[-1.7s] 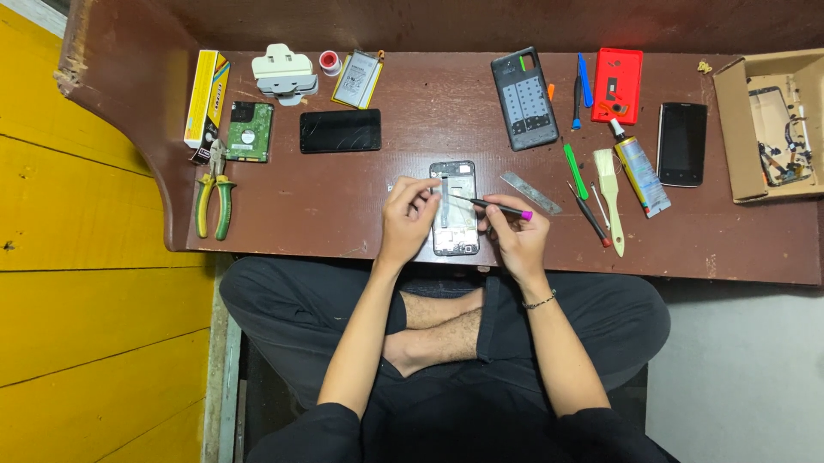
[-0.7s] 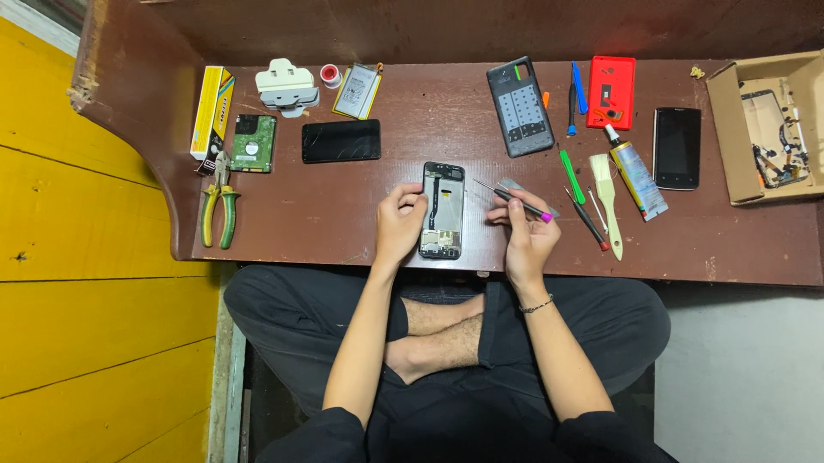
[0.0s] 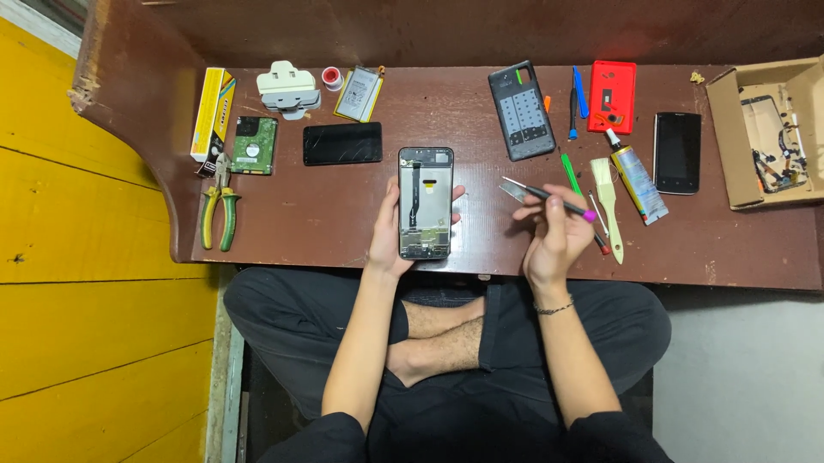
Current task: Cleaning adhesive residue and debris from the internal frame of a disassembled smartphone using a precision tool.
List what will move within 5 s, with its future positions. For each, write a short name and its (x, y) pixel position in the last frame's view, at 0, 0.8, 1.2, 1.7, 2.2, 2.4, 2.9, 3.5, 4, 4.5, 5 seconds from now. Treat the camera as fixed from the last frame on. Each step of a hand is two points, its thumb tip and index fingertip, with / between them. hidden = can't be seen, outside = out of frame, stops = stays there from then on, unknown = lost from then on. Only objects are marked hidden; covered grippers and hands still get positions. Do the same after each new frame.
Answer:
disassembled smartphone frame: (425, 203) (458, 224) (459, 224) (460, 223) (460, 223) (461, 223) (461, 224) (462, 221) (464, 224) stops
black precision screwdriver with purple cap: (550, 198) (506, 194) (508, 194) (509, 193) (508, 193) (508, 194) (503, 199) (500, 194) stops
left hand: (397, 182)/(406, 176) (431, 199)/(439, 210) (433, 198)/(443, 203) (433, 202)/(442, 199) (434, 203)/(441, 199) (433, 204)/(441, 199) (434, 205)/(441, 201) (443, 203)/(448, 201) (440, 200)/(448, 196) (453, 204)/(457, 203) (443, 205)/(449, 200)
right hand: (556, 194)/(552, 184) (503, 187)/(496, 182) (505, 186)/(499, 183) (505, 186)/(498, 183) (503, 186)/(498, 184) (504, 186)/(499, 184) (484, 195)/(490, 188) (483, 192)/(530, 173) (497, 191)/(536, 181) (514, 202)/(528, 185) (511, 193)/(540, 185)

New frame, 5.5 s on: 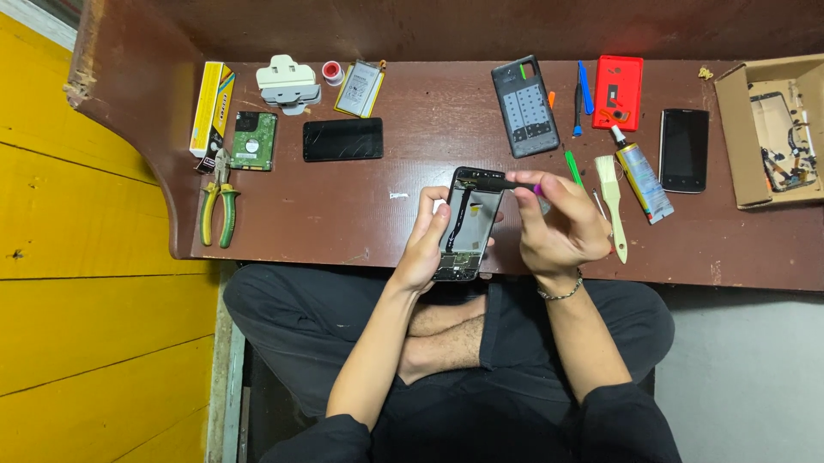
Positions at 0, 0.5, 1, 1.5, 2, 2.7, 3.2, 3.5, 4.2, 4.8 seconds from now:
black precision screwdriver with purple cap: (502, 185) (504, 188) (507, 189) (530, 196) (523, 189) (508, 179) (501, 189) (492, 188) stops
right hand: (513, 188)/(542, 178) (512, 191)/(533, 180) (513, 200)/(537, 185) (508, 188)/(529, 186) (505, 186)/(518, 183) (531, 180)/(554, 146) (512, 186)/(518, 176) (509, 192)/(502, 187) (507, 194)/(502, 188) (503, 198)/(512, 192)

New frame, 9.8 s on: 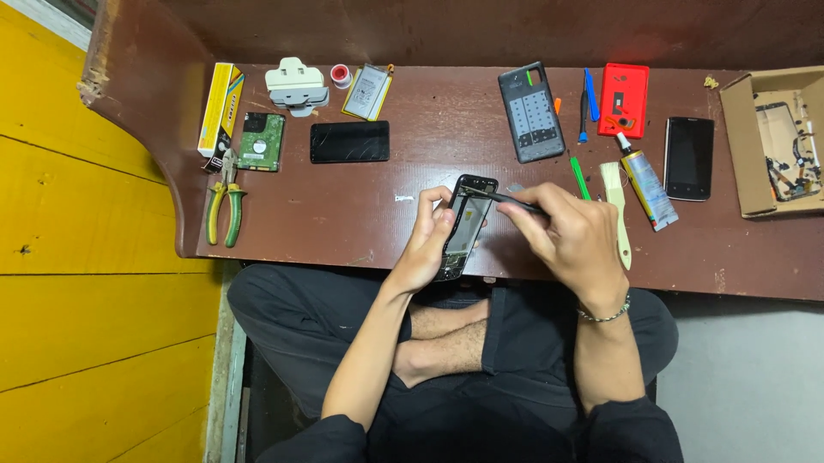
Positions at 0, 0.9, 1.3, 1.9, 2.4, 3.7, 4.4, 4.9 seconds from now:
disassembled smartphone frame: (463, 228) (467, 229) (470, 232) (468, 228) (468, 227) (452, 217) stops
black precision screwdriver with purple cap: (506, 199) (505, 195) (510, 196) (509, 200) (508, 199) (548, 195) (535, 190) (534, 188)
left hand: (455, 214)/(460, 202) (442, 206)/(450, 197) (444, 208)/(453, 197) (458, 209)/(467, 201) (457, 211)/(465, 202) (431, 199)/(437, 189) (435, 195)/(433, 191) (436, 193)/(438, 170)
right hand: (509, 208)/(516, 201) (512, 198)/(516, 198) (513, 200)/(517, 194) (512, 204)/(510, 195) (512, 204)/(510, 195) (545, 193)/(552, 193) (529, 192)/(535, 186) (528, 192)/(533, 187)

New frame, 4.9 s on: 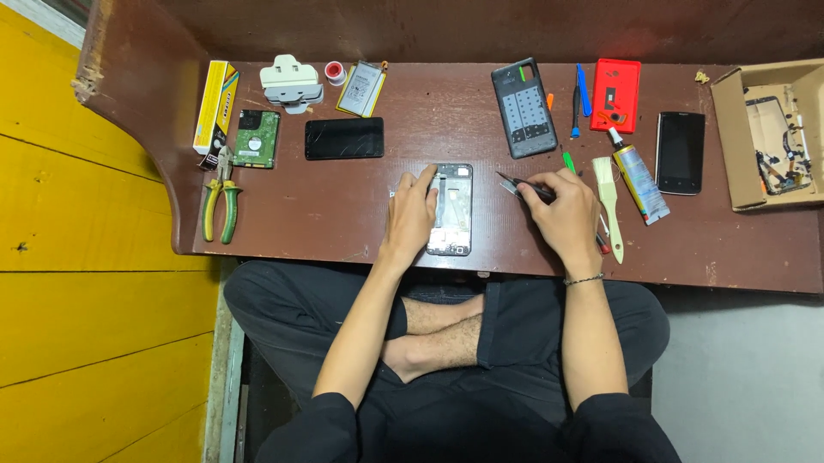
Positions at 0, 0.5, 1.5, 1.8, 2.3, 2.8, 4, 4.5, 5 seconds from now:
small silver metal bracket: (397, 195) (397, 195) (397, 195) (397, 195) (414, 185) (434, 173) (438, 176) (442, 181) (445, 186)
left hand: (433, 192)/(434, 169) (435, 192)/(433, 172) (382, 190)/(382, 184) (397, 202)/(397, 195) (412, 193)/(409, 190) (438, 183)/(441, 180) (438, 195)/(442, 185) (445, 196)/(444, 190) (448, 197)/(440, 195)
right hand: (523, 190)/(528, 185) (516, 195)/(519, 188) (526, 189)/(532, 182) (526, 191)/(533, 184) (505, 182)/(506, 180) (469, 199)/(471, 185) (456, 188)/(457, 189) stops

